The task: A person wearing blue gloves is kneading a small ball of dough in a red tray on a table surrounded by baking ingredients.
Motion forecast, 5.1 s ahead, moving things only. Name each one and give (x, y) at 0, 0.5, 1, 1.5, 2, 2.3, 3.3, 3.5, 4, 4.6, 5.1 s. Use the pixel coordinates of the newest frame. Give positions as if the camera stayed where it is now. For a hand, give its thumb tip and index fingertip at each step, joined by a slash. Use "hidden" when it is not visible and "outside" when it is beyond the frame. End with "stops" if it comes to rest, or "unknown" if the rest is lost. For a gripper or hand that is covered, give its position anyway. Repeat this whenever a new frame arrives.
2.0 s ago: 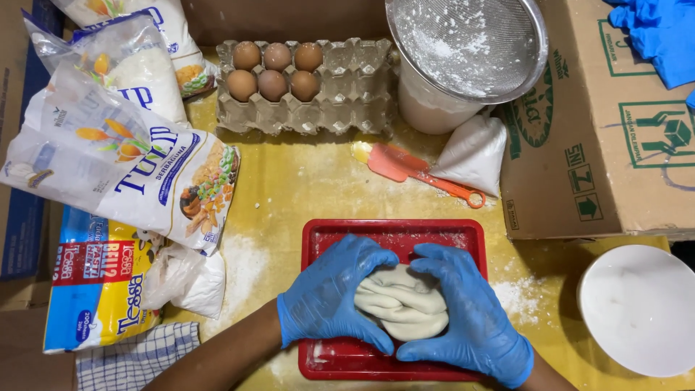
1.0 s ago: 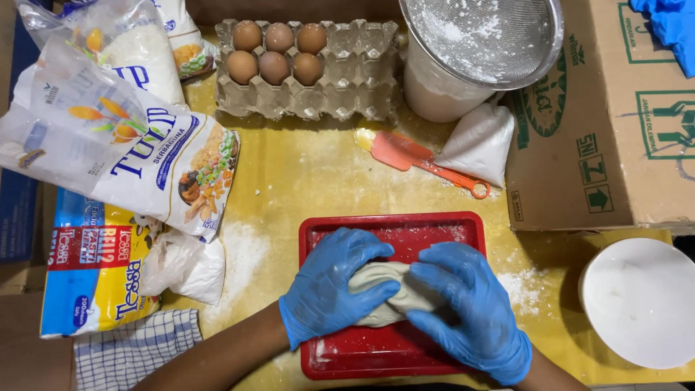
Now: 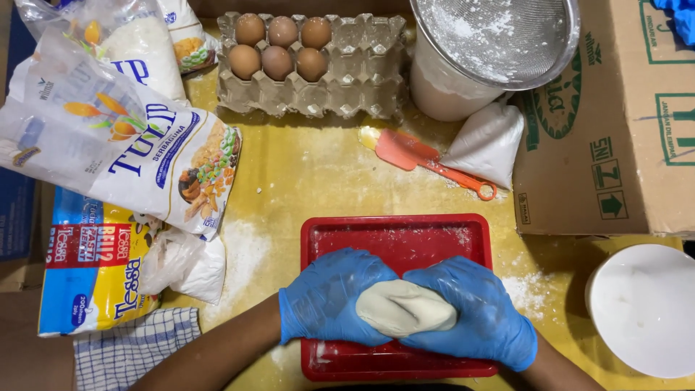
ball of white dough: (405, 307) (402, 289) (413, 281) (445, 361) (463, 314) (413, 308) (399, 302) (400, 304) (401, 304) (402, 300) (402, 307)
left hand: (391, 327)/(373, 308) (401, 311)/(397, 255) (410, 315)/(405, 253) outside/(444, 313) (361, 303)/(379, 247) (348, 296)/(357, 240) (375, 303)/(379, 297) (371, 302)/(376, 300) (364, 308)/(359, 301) (405, 314)/(390, 267) (390, 284)/(374, 292)
right hand: (396, 330)/(405, 284) (412, 318)/(409, 270) (401, 299)/(408, 258) (500, 294)/(431, 294) (531, 343)/(445, 267) (424, 328)/(434, 269) (404, 304)/(404, 309) (406, 309)/(407, 305) (421, 323)/(422, 305) (392, 350)/(406, 255) (404, 298)/(404, 283)

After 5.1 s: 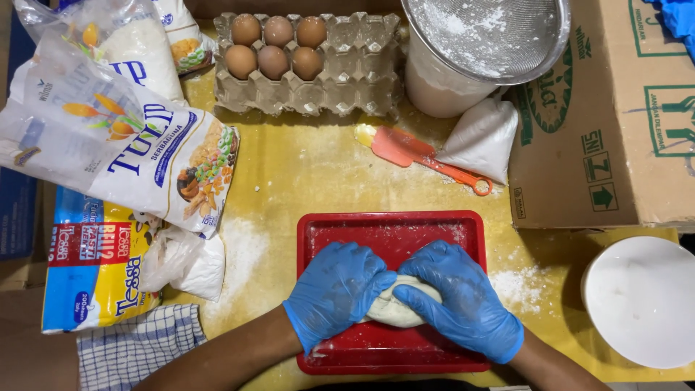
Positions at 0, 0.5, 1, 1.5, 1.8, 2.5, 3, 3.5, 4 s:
ball of white dough: (397, 300) (394, 291) (395, 283) (418, 326) (436, 366) (418, 323) (393, 307) (401, 306) (401, 307)
left hand: (386, 278)/(371, 286) (411, 357)/(386, 270) (407, 306)/(386, 265) (409, 372)/(399, 301) (443, 360)/(415, 302) (331, 324)/(345, 246) (410, 319)/(387, 281) (372, 288)/(368, 303) (366, 310)/(354, 309)
right hand: (399, 290)/(399, 276) (394, 339)/(396, 280) (385, 299)/(394, 248) (470, 315)/(418, 273) (486, 318)/(413, 292) (414, 338)/(441, 273) (392, 324)/(392, 275) (408, 309)/(409, 301) (423, 304)/(427, 311)

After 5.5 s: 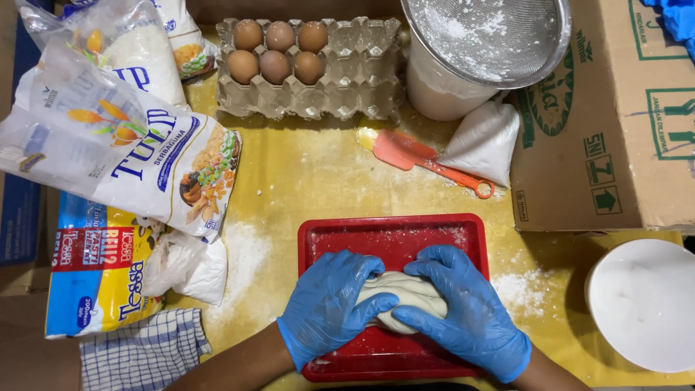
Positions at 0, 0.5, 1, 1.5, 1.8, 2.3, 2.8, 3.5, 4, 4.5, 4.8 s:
ball of white dough: (400, 300) (401, 299) (397, 299) (393, 298) (396, 296) (408, 291) (454, 353) (438, 324) (395, 311) stops
left hand: (392, 298)/(379, 270) (391, 304)/(377, 266) (392, 289)/(373, 285) (403, 352)/(386, 276) (401, 331)/(386, 266) (389, 330)/(387, 281) (418, 327)/(395, 287) (320, 339)/(363, 259) (397, 363)/(390, 265) (390, 315)/(382, 297) (365, 316)/(377, 304)
right hand: (398, 312)/(408, 270) (394, 314)/(415, 258) (402, 292)/(414, 275) (398, 346)/(389, 285) (382, 316)/(394, 282) (429, 323)/(415, 256) (441, 300)/(425, 246) (444, 378)/(467, 263) (390, 337)/(395, 270) (403, 314)/(399, 293) (409, 311)/(405, 307)

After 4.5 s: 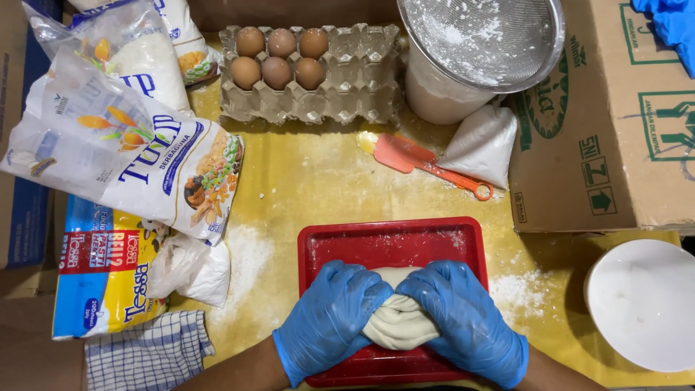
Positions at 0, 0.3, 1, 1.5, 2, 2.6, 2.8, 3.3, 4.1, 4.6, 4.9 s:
ball of white dough: (397, 310) (399, 310) (402, 310) (396, 301) (393, 299) (394, 296) (398, 292) (431, 344) (451, 345) (393, 304) (399, 302)
left hand: (391, 315)/(382, 298) (365, 316)/(377, 305) (377, 370)/(366, 307) (397, 331)/(390, 273) (390, 308)/(379, 274) (405, 340)/(380, 268) (405, 332)/(386, 271) (418, 362)/(412, 304) (374, 342)/(383, 257) (399, 371)/(382, 261) (399, 301)/(391, 288)
right hand: (403, 315)/(399, 294) (409, 312)/(405, 307) (424, 359)/(422, 292) (405, 323)/(403, 272) (415, 310)/(412, 270) (385, 327)/(392, 264) (393, 315)/(390, 269) (500, 373)/(451, 294) (499, 353)/(429, 283) (386, 341)/(398, 264) (390, 326)/(393, 277)

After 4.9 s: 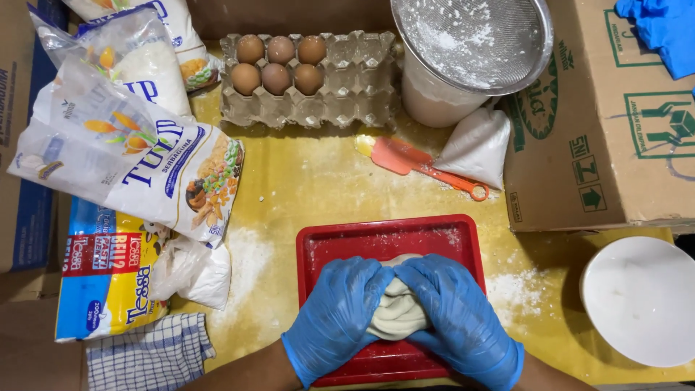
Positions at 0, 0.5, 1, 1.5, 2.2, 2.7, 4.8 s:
ball of white dough: (396, 300) (398, 309) (396, 310) (393, 304) (396, 303) (397, 308) (435, 348)
left hand: (396, 299)/(388, 287) (371, 294)/(367, 309) (366, 332)/(354, 319) (396, 340)/(375, 292) (398, 308)/(382, 284) (392, 302)/(374, 296) (434, 361)/(420, 316)
right hand: (388, 323)/(390, 275) (404, 314)/(402, 306) (411, 321)/(412, 308) (393, 342)/(411, 319) (390, 325)/(391, 275) (398, 316)/(398, 281) (506, 328)/(413, 247)

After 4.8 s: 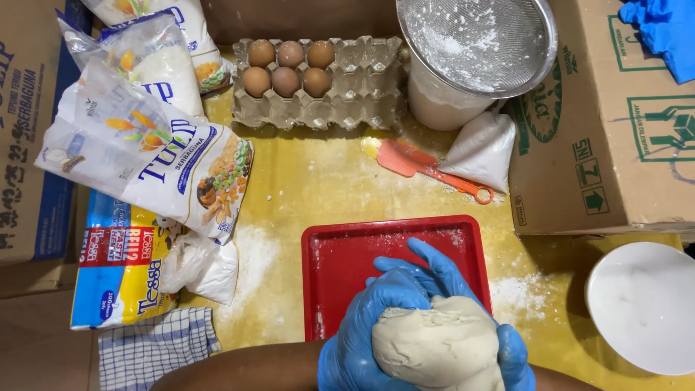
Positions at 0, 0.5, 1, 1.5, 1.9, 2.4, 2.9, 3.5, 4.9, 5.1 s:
ball of white dough: (438, 343) (428, 337) (390, 303) (400, 300) (399, 303) (398, 304) (394, 304) (396, 298) stops
left hand: (436, 358)/(424, 314) (369, 342)/(383, 277) (387, 360)/(374, 265) (416, 310)/(398, 291) (391, 317)/(389, 292) (377, 319)/(359, 303) (378, 339)/(378, 294) (390, 312)/(383, 286) (405, 359)/(392, 267) (406, 340)/(394, 266)
right hand: (507, 323)/(417, 245) (461, 342)/(415, 285) (397, 338)/(398, 271) (396, 324)/(400, 268) (404, 308)/(409, 300) (428, 316)/(424, 297) (406, 349)/(402, 292) (396, 324)/(397, 282) (405, 337)/(395, 276) (389, 326)/(395, 253)

